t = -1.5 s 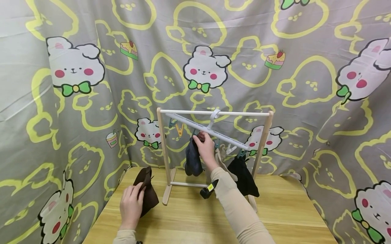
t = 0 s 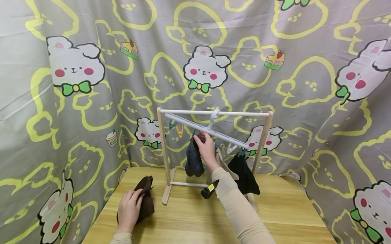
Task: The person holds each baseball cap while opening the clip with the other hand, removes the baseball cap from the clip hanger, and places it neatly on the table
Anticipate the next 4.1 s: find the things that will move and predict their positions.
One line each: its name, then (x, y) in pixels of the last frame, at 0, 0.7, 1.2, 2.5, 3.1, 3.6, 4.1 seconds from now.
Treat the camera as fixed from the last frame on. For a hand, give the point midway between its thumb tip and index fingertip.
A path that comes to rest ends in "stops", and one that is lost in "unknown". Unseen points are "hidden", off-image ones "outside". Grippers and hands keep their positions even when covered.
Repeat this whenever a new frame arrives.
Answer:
brown baseball cap: (141, 201) (137, 207) (134, 209) (132, 208) (131, 207) (131, 208) (130, 211)
left hand: (141, 194) (142, 200) (143, 206) (140, 211) (143, 213) (145, 220) (146, 222)

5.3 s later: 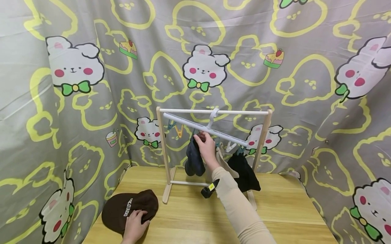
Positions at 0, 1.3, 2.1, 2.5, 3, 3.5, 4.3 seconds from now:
left hand: (147, 220) (150, 205) (163, 193) (169, 187) (174, 179) (178, 170) (182, 163)

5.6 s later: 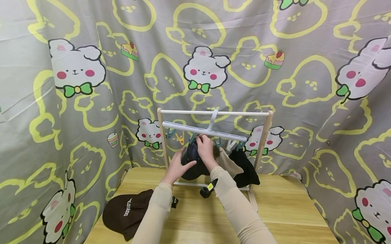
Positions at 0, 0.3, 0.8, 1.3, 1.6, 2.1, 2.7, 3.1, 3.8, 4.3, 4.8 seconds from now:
left hand: (190, 154) (192, 154) (191, 154) (190, 154) (191, 154) (188, 154) (185, 154) (184, 153) stops

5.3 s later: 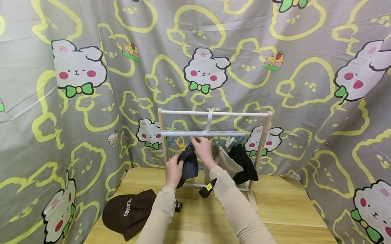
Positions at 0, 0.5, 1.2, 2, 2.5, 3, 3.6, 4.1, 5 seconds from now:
navy baseball cap: (188, 167) (187, 168) (186, 169) (185, 171) (184, 172) (183, 174) (182, 176) (181, 178) (178, 184)
left hand: (183, 156) (182, 157) (181, 159) (179, 162) (179, 162) (178, 164) (177, 167) (176, 170) (174, 176)

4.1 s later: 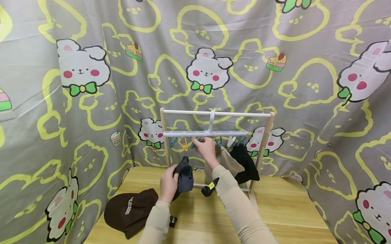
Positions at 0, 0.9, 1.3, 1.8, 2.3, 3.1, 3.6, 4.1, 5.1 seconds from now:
navy baseball cap: (183, 178) (180, 183) (178, 185) (175, 188) (171, 192) (166, 195) (164, 198) (161, 201) (160, 205)
left hand: (178, 169) (176, 175) (175, 178) (174, 180) (174, 184) (171, 187) (170, 191) (170, 195) (169, 203)

